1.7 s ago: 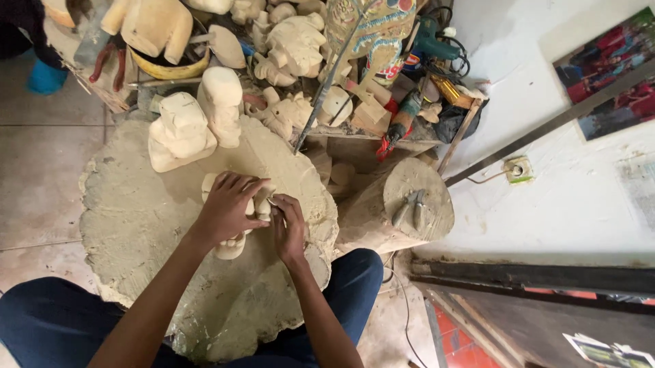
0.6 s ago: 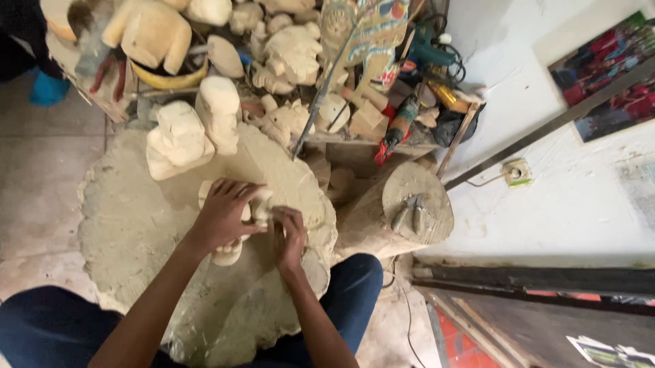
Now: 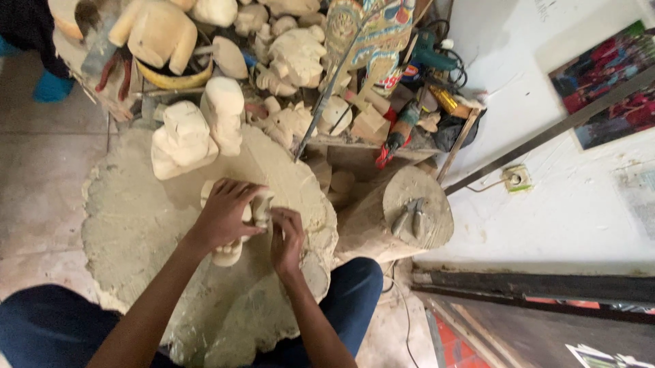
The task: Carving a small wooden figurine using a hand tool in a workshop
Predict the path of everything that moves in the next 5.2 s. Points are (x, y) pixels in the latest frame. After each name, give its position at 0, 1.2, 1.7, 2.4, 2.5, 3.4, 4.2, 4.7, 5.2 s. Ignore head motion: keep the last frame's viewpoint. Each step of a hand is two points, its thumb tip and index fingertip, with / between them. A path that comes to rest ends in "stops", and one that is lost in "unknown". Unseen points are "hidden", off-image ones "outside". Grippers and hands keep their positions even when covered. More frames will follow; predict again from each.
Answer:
small pale wooden figurine: (235, 220) (235, 218) (234, 219) (234, 215) (234, 214) (243, 212) (250, 210) (238, 217) (239, 213)
small thin grey hand tool: (269, 214) (269, 200) (271, 204) (271, 206) (271, 205) (273, 202) (287, 195) (271, 203) (274, 204)
left hand: (266, 232)/(269, 188) (268, 232)/(270, 187) (266, 232)/(265, 186) (264, 226)/(261, 181) (264, 226)/(261, 181) (268, 221)/(266, 175) (272, 220)/(265, 176) (258, 229)/(262, 190) (260, 225)/(262, 188)
right hand: (275, 216)/(267, 213) (276, 206)/(268, 202) (277, 207)/(270, 203) (277, 211)/(270, 206) (275, 212)/(270, 207) (279, 204)/(273, 202) (291, 199)/(287, 195) (277, 207)/(270, 205) (275, 210)/(271, 206)

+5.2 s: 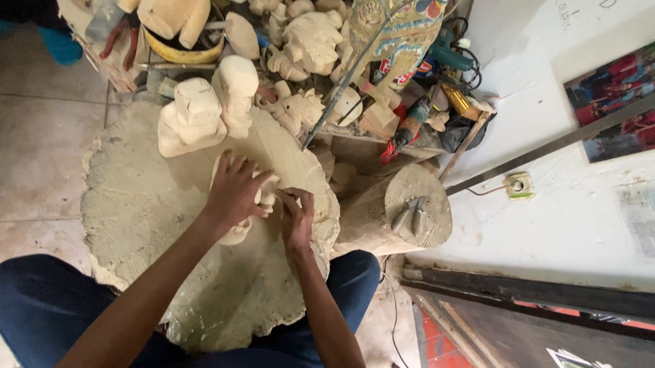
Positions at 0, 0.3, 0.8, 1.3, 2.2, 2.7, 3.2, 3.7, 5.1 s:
small thin grey hand tool: (279, 192) (271, 201) (268, 202) (268, 199) (274, 198) (268, 199) (277, 197) (283, 192) (276, 196)
left hand: (264, 213)/(268, 174) (260, 211)/(269, 174) (264, 210)/(267, 173) (261, 210)/(258, 173) (264, 210)/(255, 170) (259, 208)/(255, 170) (262, 210)/(253, 166) (266, 211)/(262, 165) (265, 209)/(258, 162)

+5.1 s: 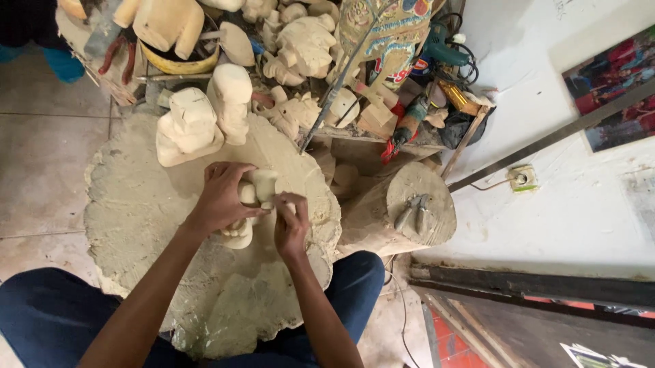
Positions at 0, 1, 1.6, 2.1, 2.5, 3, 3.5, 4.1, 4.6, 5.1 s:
small pale wooden figurine: (243, 202) (257, 203) (256, 203) (256, 204) (258, 203) (255, 203) (256, 204) (256, 205) (255, 204) (247, 206)
small thin grey hand tool: (274, 199) (279, 194) (266, 200) (264, 205) (275, 191) (274, 179) (278, 194) (274, 197) (266, 198) (273, 194)
right hand: (278, 202)/(269, 201) (282, 199)/(278, 192) (273, 203)/(263, 200) (273, 205)/(262, 204) (283, 196)/(273, 192) (282, 183)/(274, 178) (285, 196)/(277, 194) (280, 201)/(271, 197) (268, 202)/(263, 201) (277, 194)/(271, 189)

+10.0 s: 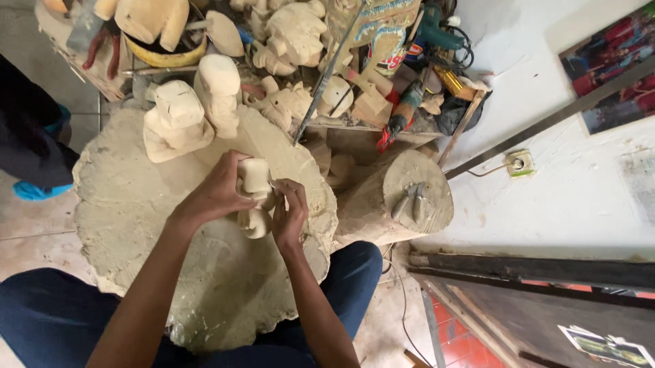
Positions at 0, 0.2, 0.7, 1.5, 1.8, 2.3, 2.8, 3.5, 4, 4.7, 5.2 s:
small pale wooden figurine: (253, 195) (253, 197) (252, 197) (250, 200) (236, 207) stops
left hand: (259, 206)/(251, 160) (261, 208)/(251, 162) (261, 208)/(250, 162) (268, 206)/(257, 168) (257, 215)/(258, 171) (265, 210)/(260, 166) (263, 209)/(259, 164) (261, 214)/(266, 175) (264, 216)/(260, 167) (265, 210)/(258, 171) (267, 216)/(260, 173)
right hand: (282, 189)/(272, 183) (280, 192)/(271, 189) (276, 195)/(266, 192) (280, 191)/(273, 188) (272, 195)/(265, 191) (279, 196)/(272, 193) (277, 195)/(272, 192) (286, 194)/(281, 192) (278, 196)/(273, 191) (275, 198)/(268, 195) (278, 199)/(273, 199)

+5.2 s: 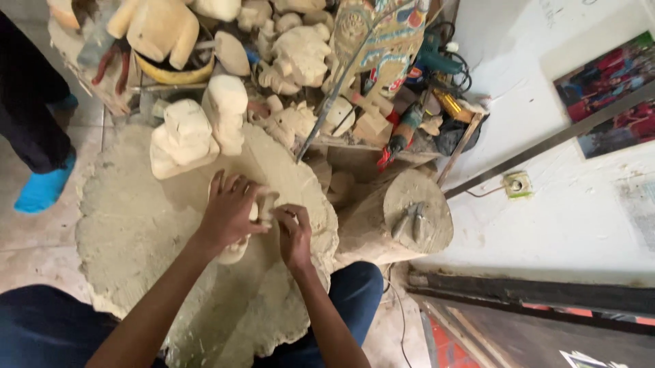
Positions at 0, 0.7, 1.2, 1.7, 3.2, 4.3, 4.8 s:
small pale wooden figurine: (239, 219) (240, 216) (239, 216) (237, 216) (241, 215) (249, 212) (254, 211)
small thin grey hand tool: (274, 212) (274, 205) (273, 207) (273, 213) (274, 201) (289, 200) (289, 201)
left hand: (266, 231)/(260, 188) (265, 231)/(261, 187) (262, 228)/(258, 184) (261, 225)/(258, 182) (269, 223)/(263, 176) (269, 225)/(263, 170) (261, 217)/(227, 172)
right hand: (278, 214)/(273, 214) (279, 208)/(274, 206) (278, 212)/(272, 208) (275, 217)/(270, 215) (280, 207)/(275, 203) (293, 204)/(289, 200) (295, 204)/(291, 199)

